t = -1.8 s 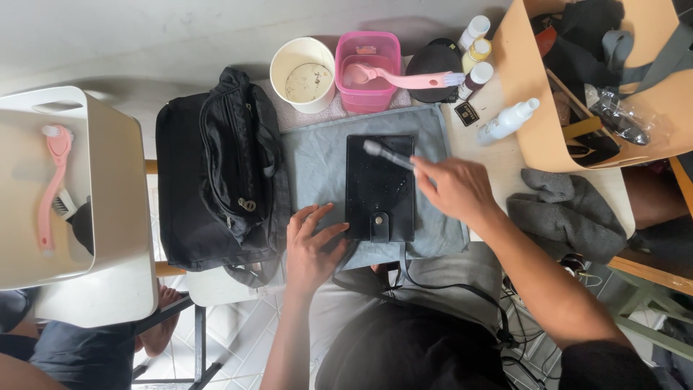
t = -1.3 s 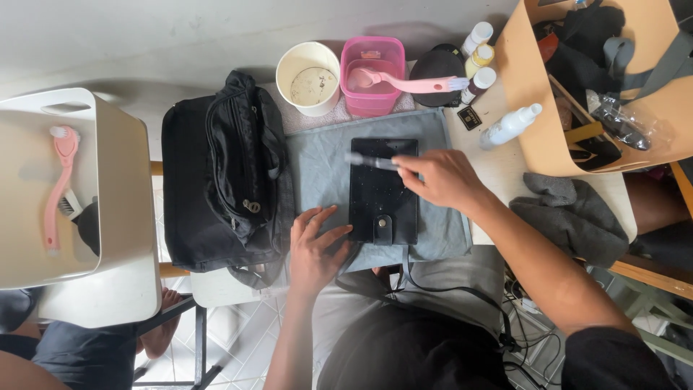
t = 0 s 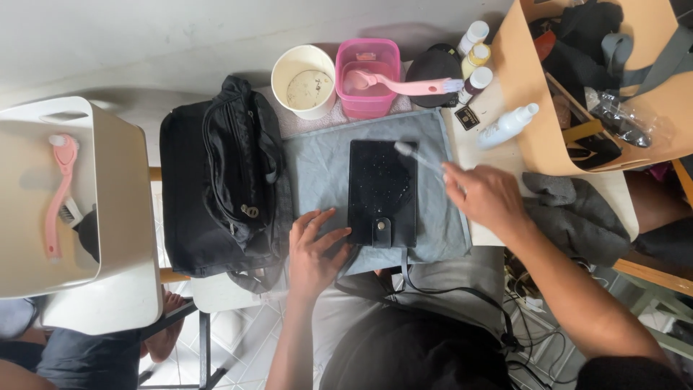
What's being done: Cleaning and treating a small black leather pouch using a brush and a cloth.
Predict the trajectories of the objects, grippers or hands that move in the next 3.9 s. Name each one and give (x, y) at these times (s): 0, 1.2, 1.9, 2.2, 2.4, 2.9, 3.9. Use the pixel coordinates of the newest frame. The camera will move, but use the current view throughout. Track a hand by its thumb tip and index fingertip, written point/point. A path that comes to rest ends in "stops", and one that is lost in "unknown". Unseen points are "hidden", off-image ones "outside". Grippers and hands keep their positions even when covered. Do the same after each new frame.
small black leather pouch with strap: (382, 193) (382, 193) (382, 193) (382, 193) (382, 193) (373, 184) (370, 182)
clear toothbrush: (431, 165) (431, 189) (437, 212) (445, 202) (444, 216) (423, 239) (419, 222)
right hand: (452, 179)/(443, 167) (453, 198)/(441, 188) (463, 214)/(445, 206) (472, 208)/(450, 194) (469, 223)/(449, 212) (450, 239)/(433, 231) (440, 233)/(425, 218)

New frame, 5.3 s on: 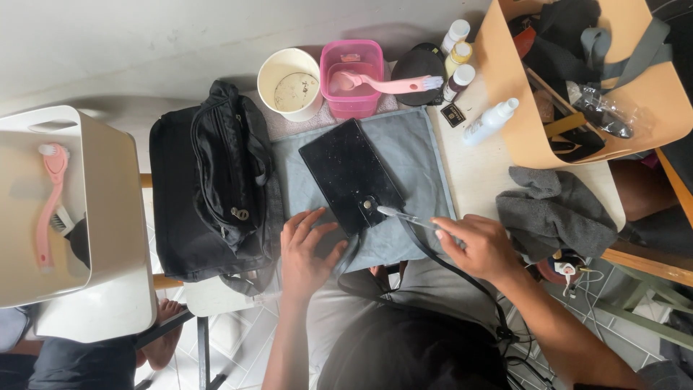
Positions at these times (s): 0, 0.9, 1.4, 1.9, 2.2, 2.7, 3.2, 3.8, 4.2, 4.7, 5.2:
small black leather pouch with strap: (352, 177) (350, 177) (351, 178) (349, 178) (347, 178) (349, 178) (351, 178) (351, 179) (349, 189) (344, 198) (344, 198)
clear toothbrush: (418, 221) (412, 199) (397, 184) (367, 170) (340, 175) (358, 153) (387, 175) (431, 163) (395, 113) (362, 86) (362, 86)
dark gray wiping cloth: (556, 211) (556, 211) (556, 211) (556, 211) (556, 211) (556, 211) (556, 211) (556, 211) (556, 211) (532, 210) (507, 224)
left hand: (346, 241)/(338, 226) (352, 249)/(347, 225) (350, 250)/(346, 225) (351, 249)/(342, 222) (351, 249)/(342, 222) (350, 250)/(341, 223) (351, 249)/(342, 223) (356, 252)/(345, 245) (325, 259)/(326, 255) (334, 265)/(312, 243) (335, 258)/(318, 231)
right hand: (439, 231)/(427, 218) (431, 212)/(426, 205) (412, 197)/(411, 193) (378, 183)/(385, 188) (351, 184)/(356, 183) (365, 164)/(368, 165) (403, 186)/(400, 181) (450, 178)/(448, 177) (418, 140)/(415, 126) (516, 190)/(528, 175) (504, 227)/(500, 195)

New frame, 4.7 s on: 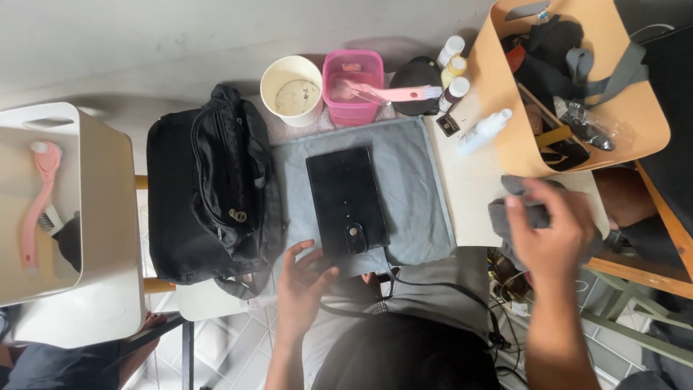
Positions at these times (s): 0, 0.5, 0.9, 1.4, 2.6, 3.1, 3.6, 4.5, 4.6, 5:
small black leather pouch with strap: (346, 203) (346, 203) (347, 183) (337, 226) (359, 201) (362, 207) (377, 214) (387, 215) (385, 215) (356, 212)
dark gray wiping cloth: (528, 217) (505, 231) (366, 226) (373, 191) (389, 222) (394, 167) (410, 273) (535, 209) stops
left hand: (335, 269)/(314, 246) (336, 261)/(319, 235) (326, 257)/(318, 249) (328, 259)/(319, 237) (330, 258)/(324, 251) (330, 258)/(324, 251) (331, 258)/(325, 252) (394, 263)/(363, 213) (387, 263)/(356, 213) (316, 276)/(392, 225)
right hand: (515, 196)/(526, 182) (502, 232)/(498, 201) (339, 265)/(319, 244) (327, 192)/(317, 169) (407, 216)/(406, 200) (406, 169)/(404, 163) (432, 291)/(417, 267) (518, 233)/(521, 207) (525, 241)/(527, 222) (452, 341)/(410, 282)

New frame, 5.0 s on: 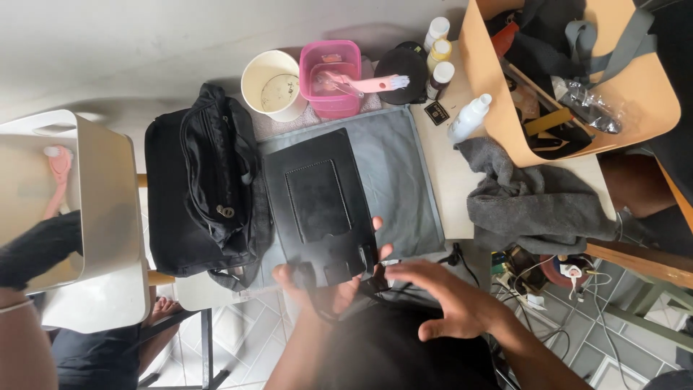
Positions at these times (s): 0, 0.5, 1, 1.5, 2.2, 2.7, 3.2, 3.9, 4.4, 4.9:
small black leather pouch with strap: (322, 206) (300, 218) (326, 220) (336, 216) (346, 199) (346, 209) stops
clear toothbrush: (344, 87) (344, 87) (344, 87) (344, 87) (344, 87) (335, 85) (329, 92) (345, 110) (346, 207) (336, 227)
left hand: (282, 270)/(362, 219) (344, 278)/(357, 224) (358, 251)/(341, 277) (306, 254)/(299, 191) (325, 236)/(312, 167) (310, 262)/(304, 188) (311, 260)/(305, 187) (312, 257)/(302, 182) (314, 249)/(287, 180) (316, 249)/(296, 178)
right hand: (422, 335)/(388, 276) (357, 345)/(354, 329) (510, 212)/(522, 197) (482, 245)/(440, 200) (346, 111)/(379, 113) (342, 100)/(362, 108) (337, 101)/(339, 84) (374, 116)/(372, 103) (383, 214)/(386, 207) (378, 248)/(362, 235)

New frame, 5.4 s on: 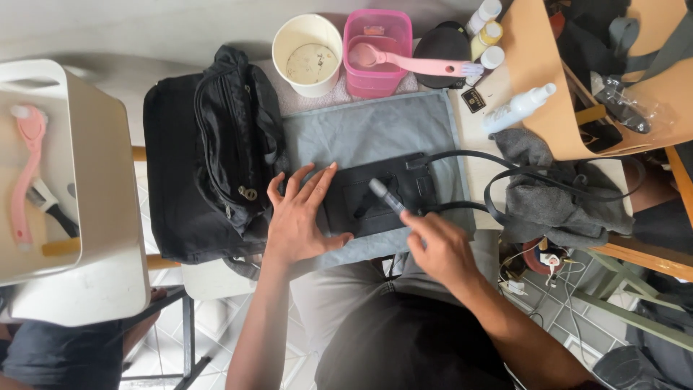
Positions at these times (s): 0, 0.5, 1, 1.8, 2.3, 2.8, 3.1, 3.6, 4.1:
clear toothbrush: (398, 208) (389, 202) (390, 232) (390, 232) (390, 232) (390, 228) (450, 170) (396, 74) (422, 122)
pale blue spray bottle: (519, 108) (519, 108) (521, 105) (401, 207) (519, 109) stops
left hand: (350, 238)/(336, 163) (349, 239)/(334, 164) (348, 240)/(332, 163) (295, 211)/(273, 164) (289, 206)/(287, 172) (310, 192)/(299, 188) stops
right hand: (414, 232)/(401, 219) (408, 224)/(394, 209) (496, 107)/(573, 64) (406, 222)/(380, 183) (503, 111)/(565, 59) (411, 230)/(398, 223) (453, 165)/(451, 159) (429, 67)/(429, 78) (442, 108)/(442, 98)

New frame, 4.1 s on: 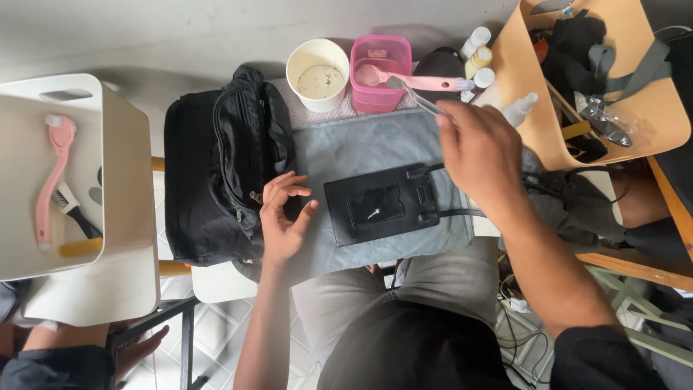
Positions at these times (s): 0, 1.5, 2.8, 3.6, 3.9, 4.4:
clear toothbrush: (424, 103) (372, 210) (365, 182) (359, 185) (360, 206) (381, 221)
right hand: (441, 116)/(441, 108) (388, 235)/(394, 244) (379, 202)/(385, 209) (372, 204)/(381, 217) (375, 221)/(385, 230) (396, 244)/(404, 249)

